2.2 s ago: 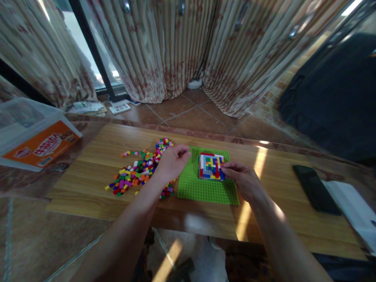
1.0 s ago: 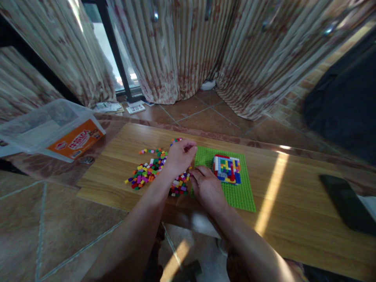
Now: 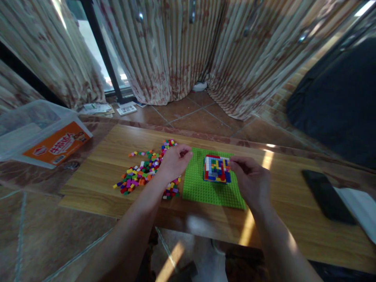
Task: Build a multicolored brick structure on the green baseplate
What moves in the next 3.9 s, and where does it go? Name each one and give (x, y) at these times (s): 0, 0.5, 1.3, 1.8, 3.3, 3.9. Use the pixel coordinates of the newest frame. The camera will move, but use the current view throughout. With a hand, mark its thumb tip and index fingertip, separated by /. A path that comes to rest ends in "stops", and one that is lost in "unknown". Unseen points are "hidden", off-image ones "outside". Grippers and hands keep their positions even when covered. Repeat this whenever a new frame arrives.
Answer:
left hand: (191, 154)/(194, 154) (192, 154)/(195, 154) (193, 154)/(196, 155) (202, 163)/(205, 161) (184, 149)/(187, 148) (187, 151)/(190, 150)
right hand: (232, 163)/(230, 160) (231, 171)/(228, 171) (230, 169)/(229, 169) (227, 168)/(228, 168) (179, 182)/(177, 180) (178, 182)/(176, 182)

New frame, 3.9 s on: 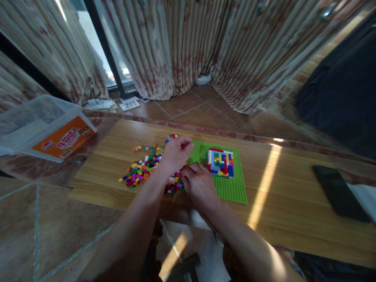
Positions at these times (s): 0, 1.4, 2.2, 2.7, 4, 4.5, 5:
small purple brick: hidden hidden hidden hidden (183, 169) (224, 157) (233, 166)
left hand: (191, 145)/(194, 144) (195, 148)/(198, 147) (206, 158)/(208, 156) (208, 159)/(210, 160) (186, 144)/(190, 144) (190, 146)/(192, 146) (192, 147)/(195, 147)
right hand: (182, 176)/(180, 177) (230, 167)/(226, 167) (231, 164)/(229, 165) (230, 164)/(228, 165) (183, 171)/(182, 172) (227, 159)/(222, 158) (236, 166)/(232, 166)

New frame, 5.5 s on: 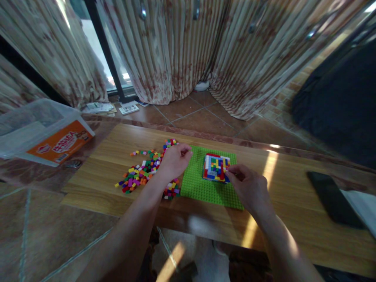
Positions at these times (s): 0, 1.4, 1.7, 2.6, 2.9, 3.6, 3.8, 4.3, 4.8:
small purple brick: (226, 169) (231, 166) (233, 165) (226, 162) (223, 160) (210, 165) (212, 166) (246, 161) (235, 167)
left hand: (190, 153)/(194, 153) (208, 170)/(209, 160) (193, 158)/(195, 152) (175, 155)/(180, 155) (176, 159)/(183, 159) (212, 166)/(213, 157) (215, 167)/(216, 159) (208, 162)/(208, 158) (209, 165)/(210, 162)
right hand: (228, 172)/(227, 173) (232, 165)/(232, 165) (234, 163)/(234, 164) (228, 163)/(223, 166) (225, 163)/(221, 167) (212, 169)/(208, 161) (212, 169)/(208, 165) (249, 164)/(241, 159) (236, 169)/(232, 170)

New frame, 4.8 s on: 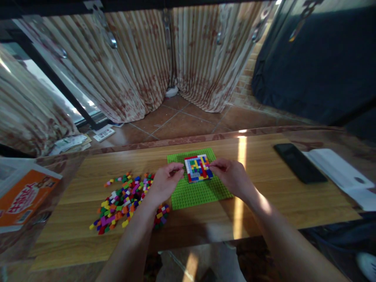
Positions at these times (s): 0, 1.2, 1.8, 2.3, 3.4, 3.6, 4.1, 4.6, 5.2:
small pink brick: hidden hidden hidden hidden (167, 198) (175, 187) (210, 169) (207, 169) (208, 166)
left hand: (184, 171)/(186, 168) (186, 174)/(192, 170) (158, 161)/(160, 156) (158, 162)/(161, 157) (164, 163)/(167, 160) (164, 163)/(168, 160) (166, 164)/(170, 162) stops
right hand: (210, 167)/(208, 169) (207, 166)/(210, 167) (179, 192)/(175, 197) (168, 201)/(166, 205) (167, 199)/(167, 203) (176, 189)/(173, 191) (211, 171)/(209, 170) (208, 171)/(207, 169) (207, 169)/(209, 168)

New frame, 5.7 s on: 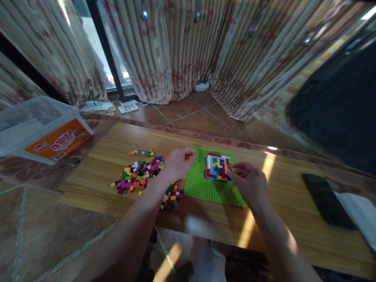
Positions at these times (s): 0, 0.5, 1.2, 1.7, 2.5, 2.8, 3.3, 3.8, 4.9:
small lilac brick: hidden hidden hidden (194, 169) (215, 162) (232, 160) (231, 172) (229, 174) hidden
left hand: (194, 157)/(198, 156) (186, 152)/(192, 151) (186, 152)/(191, 151) (195, 158)/(199, 157) (211, 166)/(217, 165) (206, 164)/(211, 163) (206, 167)/(210, 169) (206, 167)/(209, 168) (209, 168)/(217, 169)
right hand: (228, 170)/(231, 168) (208, 178)/(202, 178) (184, 181)/(182, 182) (196, 172)/(193, 171) (217, 163)/(213, 161) (234, 161)/(232, 158) (232, 174)/(230, 172) (229, 174)/(230, 173) (218, 170)/(215, 168)

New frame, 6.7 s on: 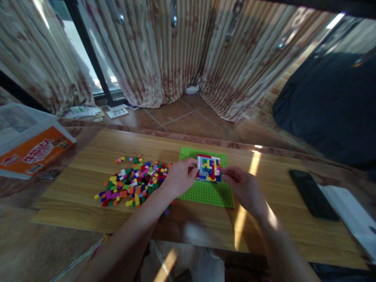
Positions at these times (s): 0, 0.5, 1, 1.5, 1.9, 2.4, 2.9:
left hand: (196, 169)/(200, 165) (196, 171)/(200, 165) (200, 175)/(200, 168) (199, 173)/(200, 166) (177, 155)/(180, 151) (178, 156)/(181, 152) (181, 158)/(184, 155)
right hand: (223, 175)/(220, 173) (220, 171)/(220, 172) (220, 171)/(220, 175) (227, 168)/(225, 172) (194, 186)/(190, 185) (176, 208)/(167, 202) (185, 192)/(178, 194)

